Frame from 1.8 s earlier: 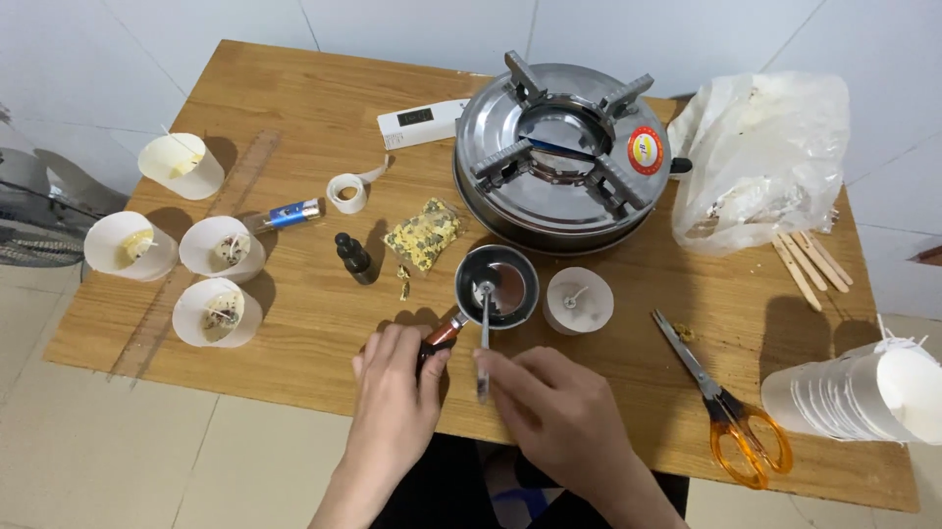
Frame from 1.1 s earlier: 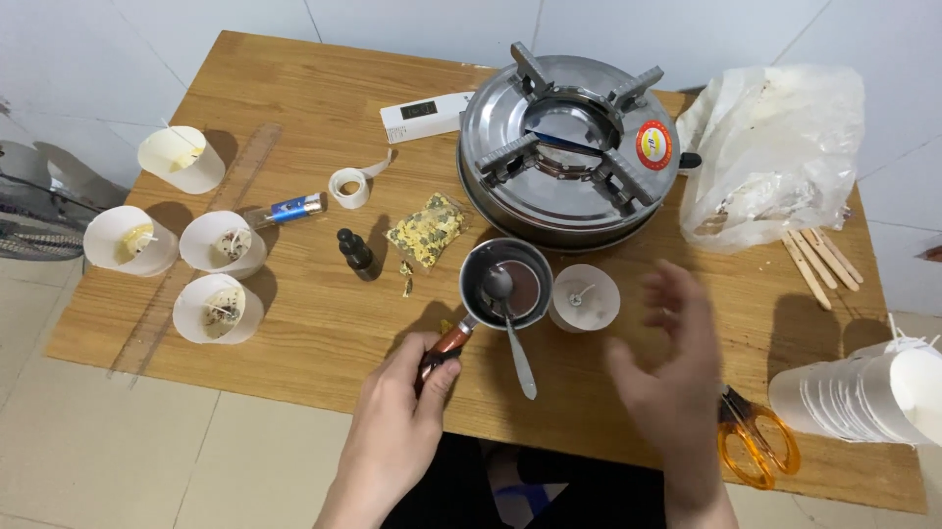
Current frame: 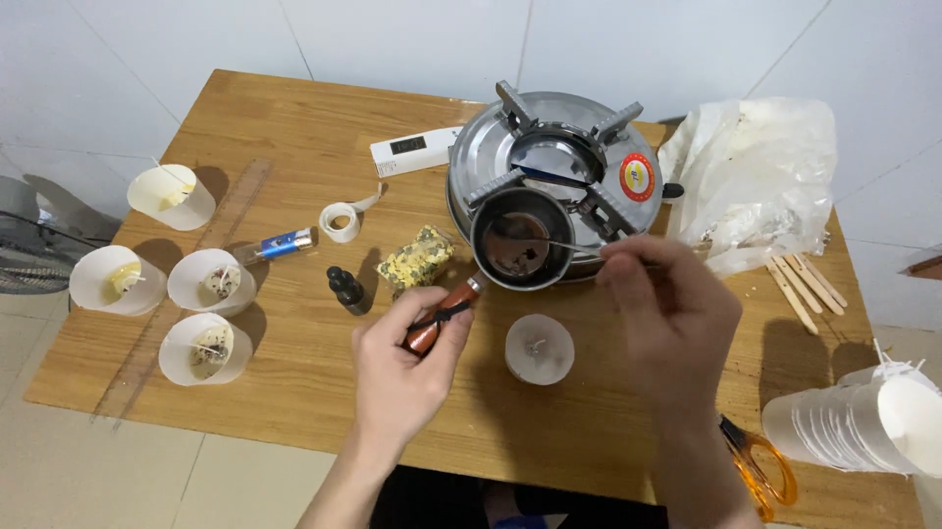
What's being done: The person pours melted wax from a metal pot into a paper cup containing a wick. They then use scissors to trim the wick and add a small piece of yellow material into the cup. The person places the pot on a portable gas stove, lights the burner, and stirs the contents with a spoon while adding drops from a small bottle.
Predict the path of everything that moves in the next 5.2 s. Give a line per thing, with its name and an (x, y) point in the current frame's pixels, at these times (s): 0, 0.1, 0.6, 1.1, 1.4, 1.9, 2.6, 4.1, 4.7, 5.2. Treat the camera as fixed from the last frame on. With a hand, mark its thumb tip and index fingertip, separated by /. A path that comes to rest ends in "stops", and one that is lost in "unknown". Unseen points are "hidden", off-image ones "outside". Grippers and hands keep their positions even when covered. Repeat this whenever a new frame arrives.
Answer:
small metal pot with wooden handle: (521, 240) (515, 239) (509, 251) (518, 266) (518, 270) (521, 277) (524, 279) (530, 283) stops
metal spoon: (567, 247) (563, 244) (578, 224) (585, 249) (583, 259) (587, 264) (593, 269) (603, 277) (600, 284) (598, 297)
left hand: (465, 314)/(460, 309) (475, 321)/(459, 310) (448, 327)/(444, 319) (467, 326)/(441, 323) (467, 327)/(441, 322) (470, 335)/(439, 331) (473, 339)/(443, 335) (480, 344)/(451, 339) stops
right hand: (617, 257)/(608, 258) (612, 234)/(600, 239) (640, 204)/(619, 209) (651, 246)/(624, 248) (641, 259)/(614, 257) (654, 258)/(626, 259) (672, 269)/(645, 264) (677, 283)/(649, 273) (662, 299)/(637, 287) (656, 315)/(628, 304)

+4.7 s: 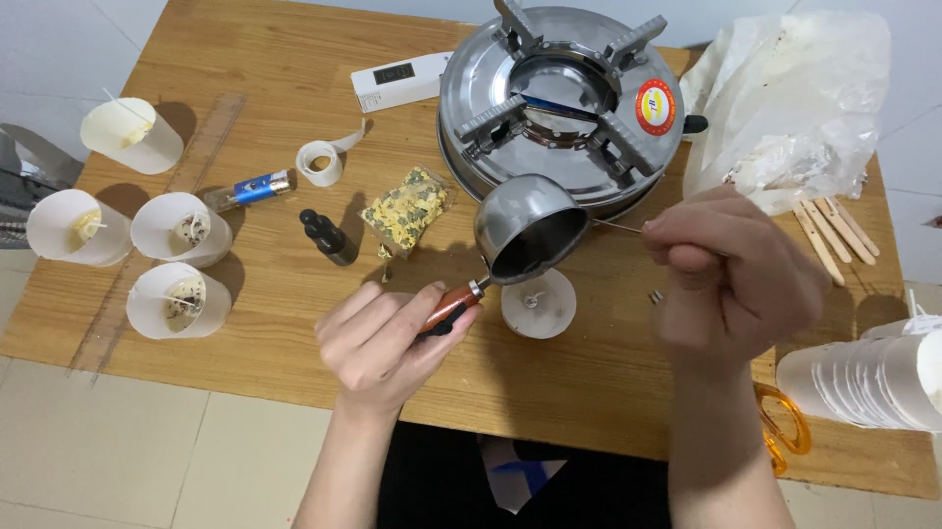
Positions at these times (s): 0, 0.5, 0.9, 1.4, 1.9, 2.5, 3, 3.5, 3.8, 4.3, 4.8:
small metal pot with wooden handle: (530, 229) (532, 229) (533, 228) (531, 229) (524, 227) (516, 235) (520, 247) (519, 252) (516, 251) (518, 254) (528, 259)
metal spoon: (612, 225) (609, 240) (610, 244) (609, 245) (602, 247) (596, 253) (603, 259) (607, 271) (603, 278) (606, 293) (620, 297)
left hand: (469, 296)/(442, 293) (474, 296)/(443, 292) (474, 297)/(443, 292) (474, 295)/(443, 294) (468, 296)/(437, 295) (460, 308)/(429, 306) (463, 322)/(431, 319) (453, 328)/(432, 323) (451, 328)/(431, 324) (459, 326)/(426, 324) (469, 329)/(436, 321)
right hand: (687, 243)/(655, 232) (677, 264)/(643, 253) (679, 270)/(647, 257) (681, 266)/(647, 258) (677, 272)/(643, 261) (671, 285)/(638, 269) (685, 280)/(651, 270) (699, 300)/(651, 279) (705, 309)/(657, 292) (707, 317)/(673, 311) (728, 326)/(690, 318)

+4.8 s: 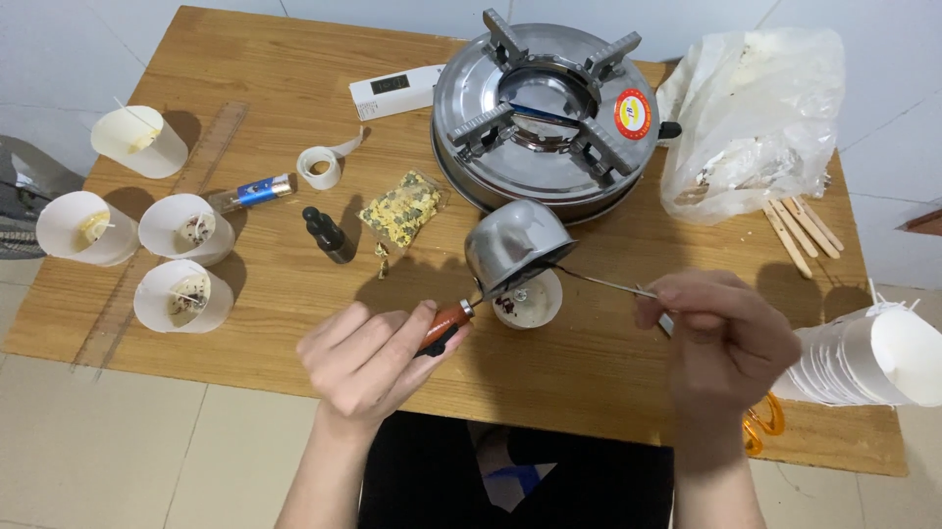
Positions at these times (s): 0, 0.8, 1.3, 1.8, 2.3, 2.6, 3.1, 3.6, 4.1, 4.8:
white paper cup with wick: (527, 298) (527, 298) (527, 298) (527, 298) (527, 298) (527, 298) (527, 298) (527, 298) (527, 298) (556, 307)
small metal pot with wooden handle: (517, 248) (519, 243) (519, 240) (507, 221) (458, 253) (440, 253) (447, 249) (446, 231) (445, 230) (445, 238)
metal spoon: (601, 282) (585, 303) (600, 299) (597, 245) (486, 283) (467, 287) (477, 274) (479, 250) (476, 247) (471, 273)
left hand: (462, 315)/(432, 307) (464, 311)/(433, 306) (462, 309)/(431, 305) (458, 297)/(422, 293) (405, 327)/(415, 329) (389, 329)/(399, 332) (401, 306)/(414, 321) (412, 300)/(396, 299) (430, 312)/(395, 292) (400, 318)/(372, 301)
right hand: (697, 304)/(665, 300) (680, 319)/(655, 325) (707, 329)/(677, 324) (698, 253)/(679, 232) (512, 314)/(513, 275) (519, 368)/(517, 285) (638, 413)/(650, 346) (638, 431)/(646, 381) (536, 367)/(601, 282) (532, 357)/(637, 272)

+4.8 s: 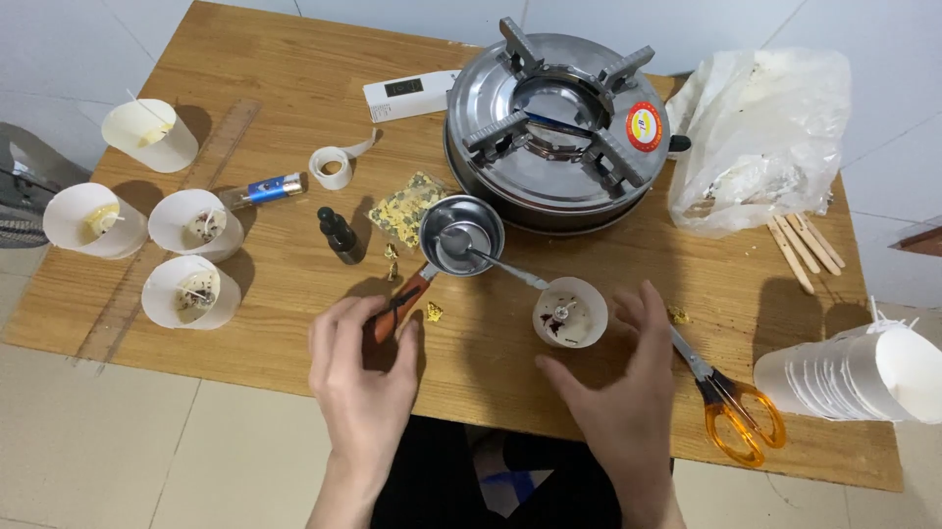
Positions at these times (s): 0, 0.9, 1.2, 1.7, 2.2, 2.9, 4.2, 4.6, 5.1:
orange-handled scissors: (712, 385) (712, 385) (712, 385) (712, 385) (712, 385) (721, 405) (578, 432) (585, 431) (586, 428)
small yellow dried flower piece: (679, 316) (679, 316) (663, 349) (637, 408) (612, 444) (535, 372) (576, 332) (586, 332) (591, 331)
left hand: (411, 319)/(384, 302) (494, 398)/(492, 394) (560, 435)/(556, 430) (631, 427)/(637, 402) (609, 443)/(612, 431) (528, 383)/(526, 367) (569, 347)/(572, 333) (577, 345)/(582, 331) (585, 338)/(587, 330)
right hand: (541, 362)/(647, 281) (695, 336)/(694, 306) (679, 314)/(675, 306) (644, 416)/(684, 418) (652, 441)/(679, 432) (733, 455)/(748, 448) (579, 473)/(562, 493) (588, 470)/(573, 502) (583, 456)/(573, 509)

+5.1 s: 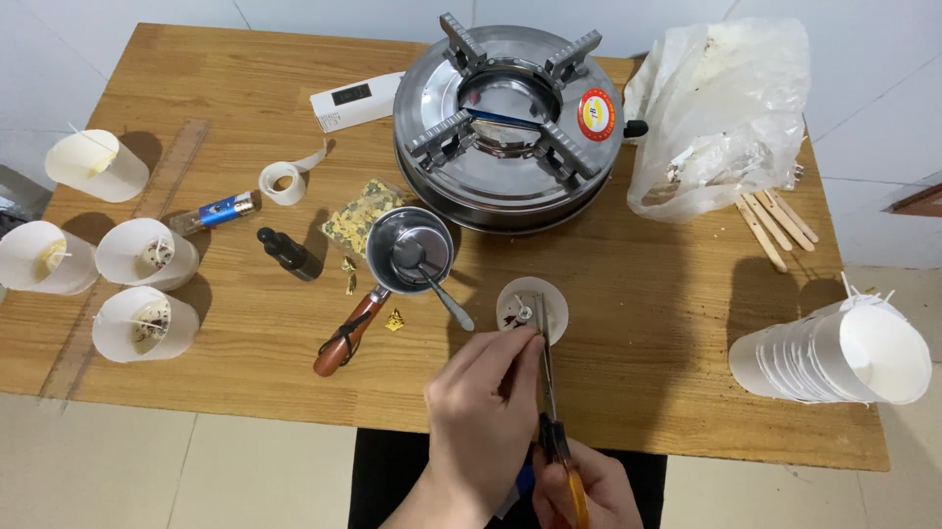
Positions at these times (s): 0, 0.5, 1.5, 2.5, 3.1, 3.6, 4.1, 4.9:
orange-handled scissors: (552, 429) (551, 421) (556, 426) (581, 431) (591, 445) (576, 441) (562, 434) (564, 432)
small yellow dried flower piece: (539, 334) hidden hidden (551, 335) (563, 338) (552, 330) (540, 326) (541, 331)
left hand: (535, 340)/(537, 332) (531, 332)/(537, 322) (528, 332)/(537, 324) (534, 335)/(558, 322) (559, 348)/(556, 339) (548, 339)/(549, 332) (535, 333)/(532, 331) (533, 331)/(535, 336)
right hand: (547, 459)/(546, 512) (539, 440)/(539, 485) (545, 441)/(555, 492) (578, 459)/(572, 508) (586, 473)/(568, 522) (572, 473)/(563, 521) (560, 465)/(558, 520) (565, 461)/(565, 509)

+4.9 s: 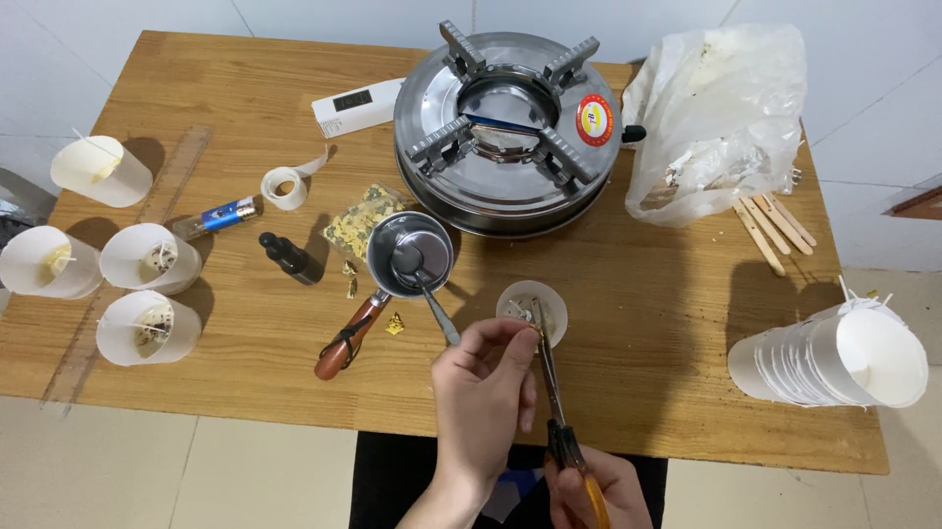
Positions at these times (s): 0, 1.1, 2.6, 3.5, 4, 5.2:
orange-handled scissors: (561, 435) (568, 414) (571, 450) (566, 439) (604, 424) (651, 323)
small yellow dried flower piece: (539, 335) (531, 367) (531, 343) (535, 333) hidden hidden
left hand: (532, 335)/(533, 340) (525, 369)/(528, 374) (526, 348)/(531, 348) (528, 331)/(534, 336) (575, 398)/(586, 401) (515, 408)/(542, 388)
right hand: (564, 464)/(564, 513) (580, 438)/(565, 480) (573, 481)/(593, 517) (558, 465)/(573, 507) (593, 454)/(587, 476) (521, 361)/(583, 274)

